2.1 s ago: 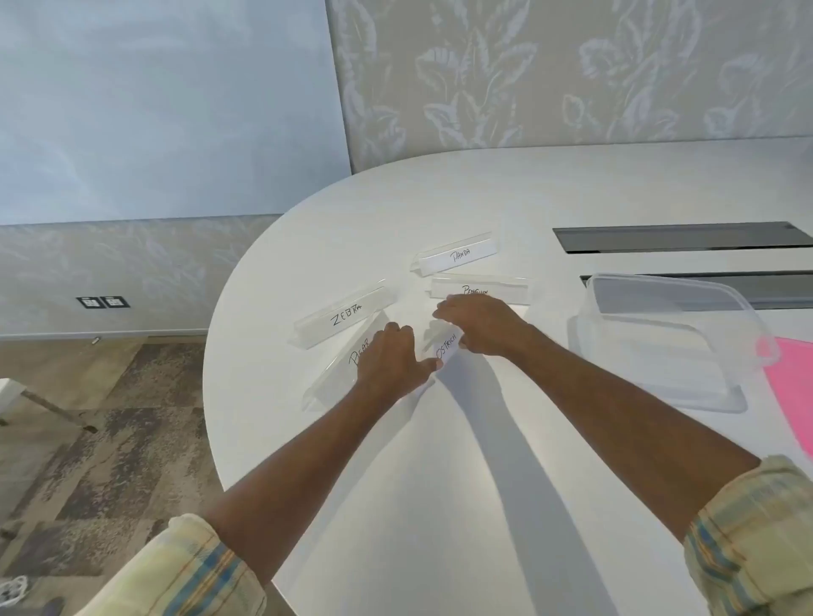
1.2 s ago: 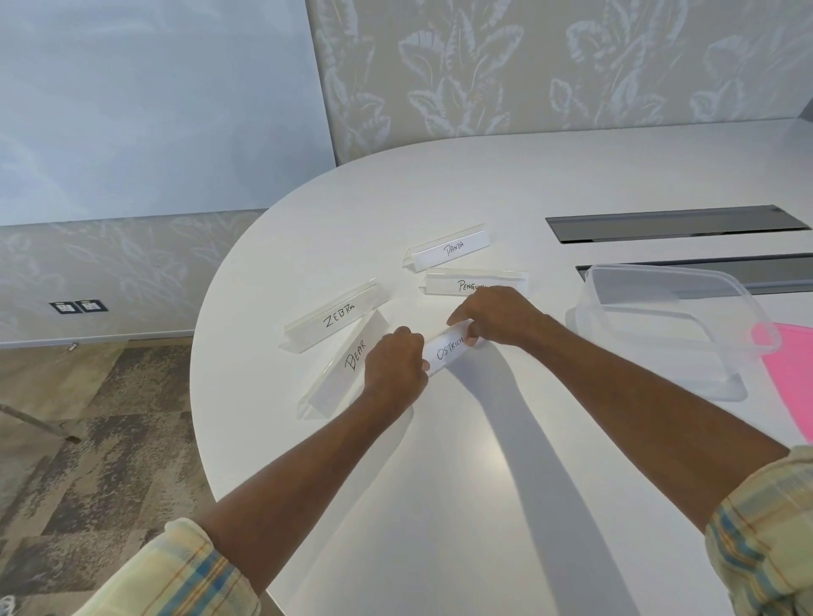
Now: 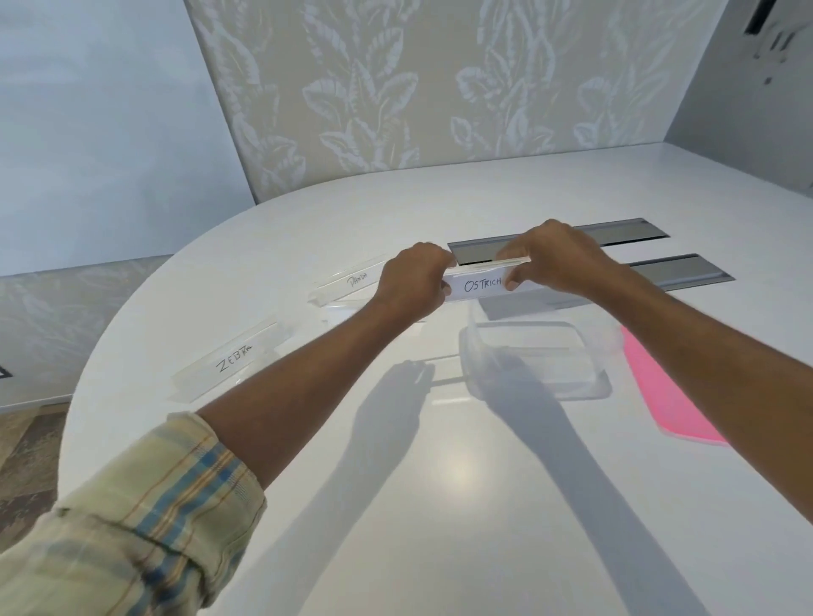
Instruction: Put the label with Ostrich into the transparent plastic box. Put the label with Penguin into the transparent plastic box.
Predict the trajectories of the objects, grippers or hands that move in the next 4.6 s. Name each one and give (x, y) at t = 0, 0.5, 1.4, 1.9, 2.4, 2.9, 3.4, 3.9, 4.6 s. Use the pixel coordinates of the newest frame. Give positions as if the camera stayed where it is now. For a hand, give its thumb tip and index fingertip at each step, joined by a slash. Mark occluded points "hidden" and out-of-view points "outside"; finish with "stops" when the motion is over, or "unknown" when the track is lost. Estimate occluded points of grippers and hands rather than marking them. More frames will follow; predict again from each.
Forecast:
Ostrich label: (483, 282) (539, 304) (534, 336) (535, 332) (527, 331) stops
Penguin label: (373, 312) (373, 312) (373, 312) (373, 312) (373, 312) (373, 312) (373, 314) (374, 315) (431, 269)
left hand: (439, 284)/(450, 271) (494, 298)/(506, 282) (491, 330)/(498, 317) (485, 317)/(495, 315) (490, 285)/(491, 271) (354, 298)/(353, 270) (340, 315)/(343, 299) (331, 311)/(347, 304) (374, 265)/(399, 259)
right hand: (515, 288)/(503, 266) (564, 313)/(555, 293) (557, 337)/(549, 324) (557, 330)/(550, 320) (551, 294)/(555, 294) (444, 275)/(448, 269) (410, 310)/(407, 296) (416, 310)/(407, 304) (483, 267)/(468, 251)

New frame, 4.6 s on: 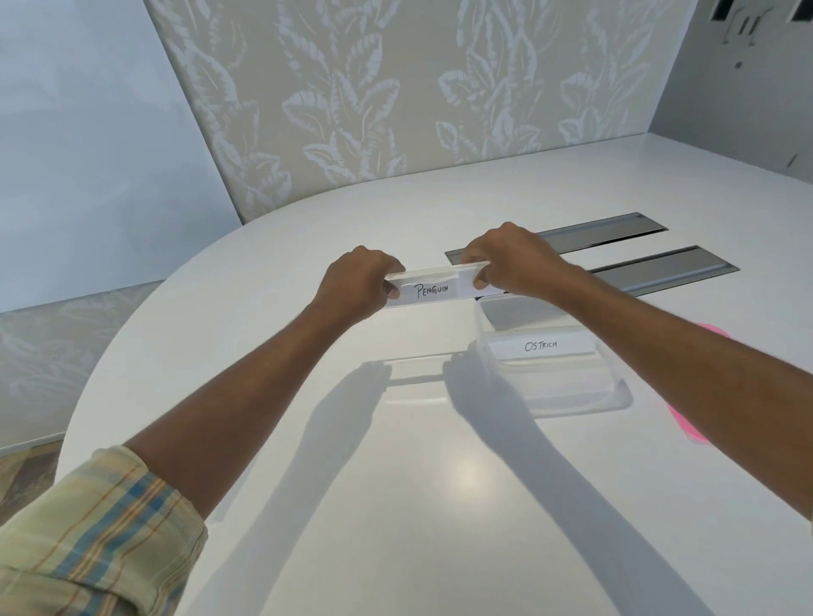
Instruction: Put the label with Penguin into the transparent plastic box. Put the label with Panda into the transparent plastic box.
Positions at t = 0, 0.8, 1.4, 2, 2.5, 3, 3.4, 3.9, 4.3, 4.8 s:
Penguin label: (436, 287) (554, 312) (538, 340) stops
Panda label: (355, 298) (355, 298) (355, 298) (355, 298) (355, 298) (355, 298) (353, 298) (359, 307) (366, 307) (390, 276)
left hand: (377, 287)/(402, 279) (517, 309)/(520, 287) (501, 331)/(505, 320) (499, 336)/(502, 323) (472, 275)/(472, 281) (345, 304)/(329, 287) (339, 319)/(330, 307) (331, 326)/(332, 312) (326, 314)/(341, 298) (351, 285)/(365, 262)
right hand: (491, 281)/(474, 265) (609, 314)/(591, 294) (585, 333)/(567, 316) (577, 331)/(562, 315) (554, 279)/(548, 285) (449, 286)/(451, 287) (419, 303)/(421, 296) (400, 305)/(398, 286) (396, 307)/(391, 295) (431, 279)/(424, 270)

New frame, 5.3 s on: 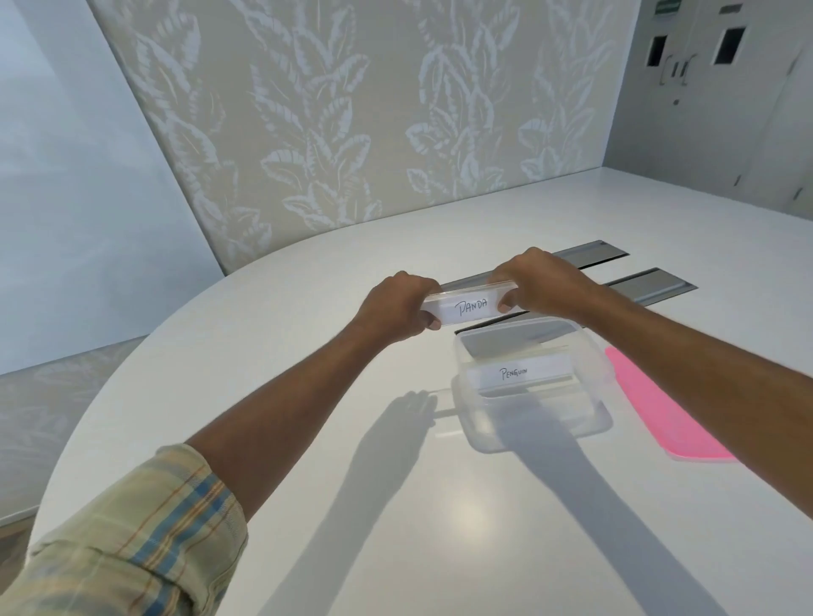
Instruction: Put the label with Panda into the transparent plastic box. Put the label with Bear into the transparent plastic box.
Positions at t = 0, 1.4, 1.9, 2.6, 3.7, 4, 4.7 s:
Panda label: (469, 305) (519, 366) stops
Bear label: (233, 508) (233, 508) (233, 508) (233, 508) (230, 501) (237, 491) (328, 402)
left hand: (430, 323)/(437, 299) (480, 376)/(484, 354) (475, 341)/(477, 322) (262, 401)/(244, 394) (188, 550)/(172, 550) (180, 530)/(181, 509) (265, 421)/(284, 398)
right hand: (509, 309)/(498, 295) (554, 367)/(540, 347) (526, 342)/(522, 325) (321, 385)/(310, 371) (252, 458)/(229, 465) (264, 452)/(243, 452) (369, 380)/(351, 365)

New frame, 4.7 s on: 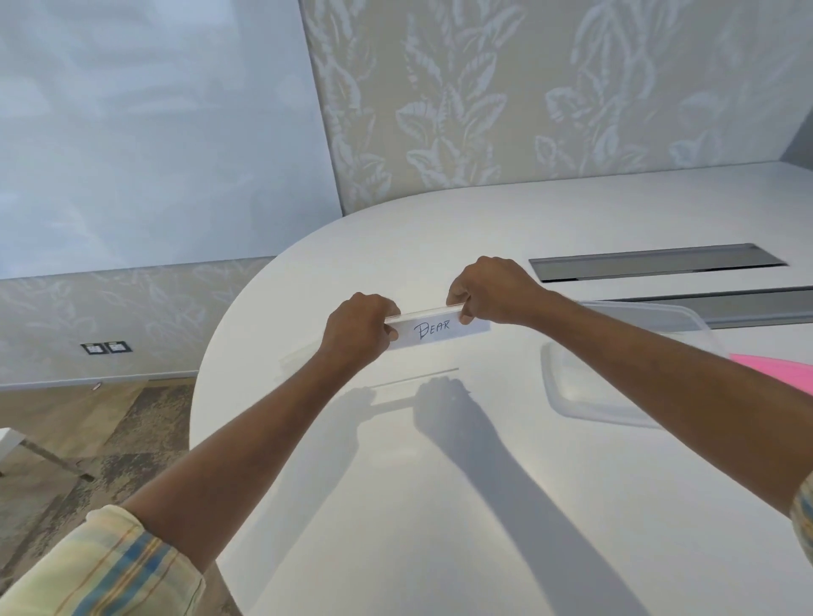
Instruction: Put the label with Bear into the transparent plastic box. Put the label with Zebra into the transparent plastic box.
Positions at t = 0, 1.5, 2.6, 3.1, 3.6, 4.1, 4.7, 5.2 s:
Bear label: (431, 329) (642, 368) (630, 385) stops
left hand: (381, 328)/(398, 315) (601, 358)/(606, 338) (598, 362)/(604, 351) (546, 321)/(545, 309) (394, 329)/(386, 300) (313, 362)/(300, 343) (294, 371)/(295, 359) (297, 362)/(302, 348)
right hand: (473, 317)/(459, 301) (689, 373)/(673, 353) (679, 376)/(663, 364) (637, 320)/(635, 311) (490, 305)/(487, 288) (381, 324)/(379, 303) (362, 336)/(347, 329) (371, 333)/(358, 326)

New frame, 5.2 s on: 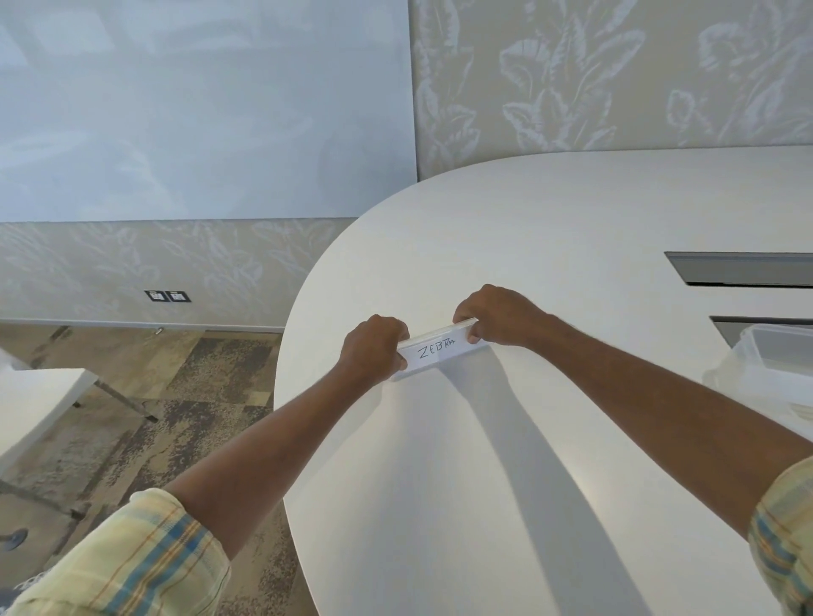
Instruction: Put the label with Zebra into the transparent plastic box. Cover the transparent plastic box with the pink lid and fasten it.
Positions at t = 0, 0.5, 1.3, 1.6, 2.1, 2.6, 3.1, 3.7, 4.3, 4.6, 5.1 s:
Zebra label: (436, 348) (506, 325) (738, 326) outside outside outside outside outside stops
left hand: (395, 363)/(400, 346) (458, 334)/(466, 308) (662, 320)/(683, 291) (737, 333)/(767, 305) outside outside (792, 421)/(802, 406) outside outside outside outside
right hand: (483, 336)/(466, 324) (562, 323)/(545, 307) outside/(795, 305) outside outside outside outside outside outside outside outside

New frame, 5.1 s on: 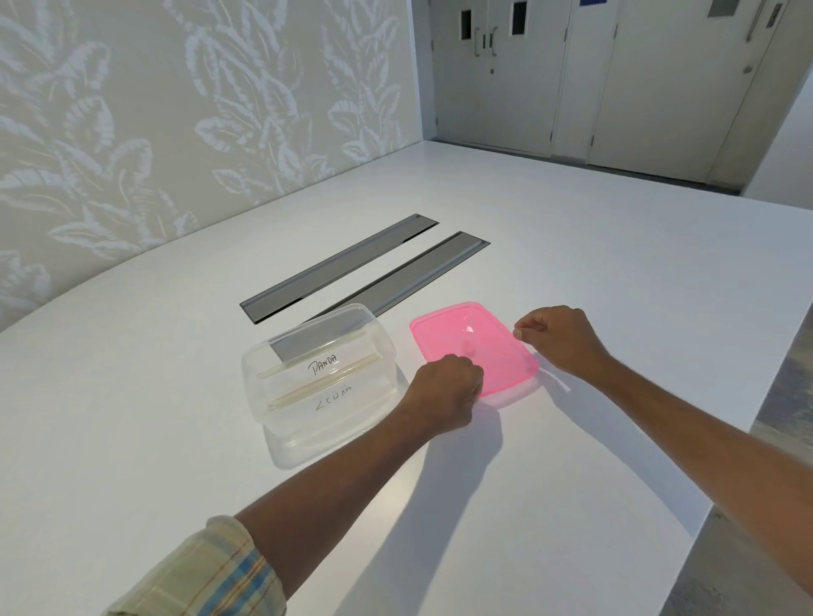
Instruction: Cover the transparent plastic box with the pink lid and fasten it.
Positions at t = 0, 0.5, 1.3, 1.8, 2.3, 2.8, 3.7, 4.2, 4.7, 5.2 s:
pink lid: (473, 349) (491, 315) (381, 264) (318, 334) (314, 348) (316, 353) stops
left hand: (465, 393)/(471, 393) (440, 350)/(454, 339) (306, 323)/(310, 320) (240, 384)/(243, 398) (238, 396)/(241, 412) (244, 397)/(245, 416) (266, 338)/(250, 325) (290, 348)/(275, 331) (290, 346)/(276, 328) (265, 341)/(245, 345)
right hand: (518, 335)/(518, 335) (546, 264)/(524, 298) (435, 275)/(428, 275) (389, 314)/(386, 313) (377, 320)/(377, 322) (375, 325)/(379, 326) (357, 327)/(370, 319) (355, 372)/(358, 326) (382, 368)/(374, 333) (362, 360)/(368, 329)

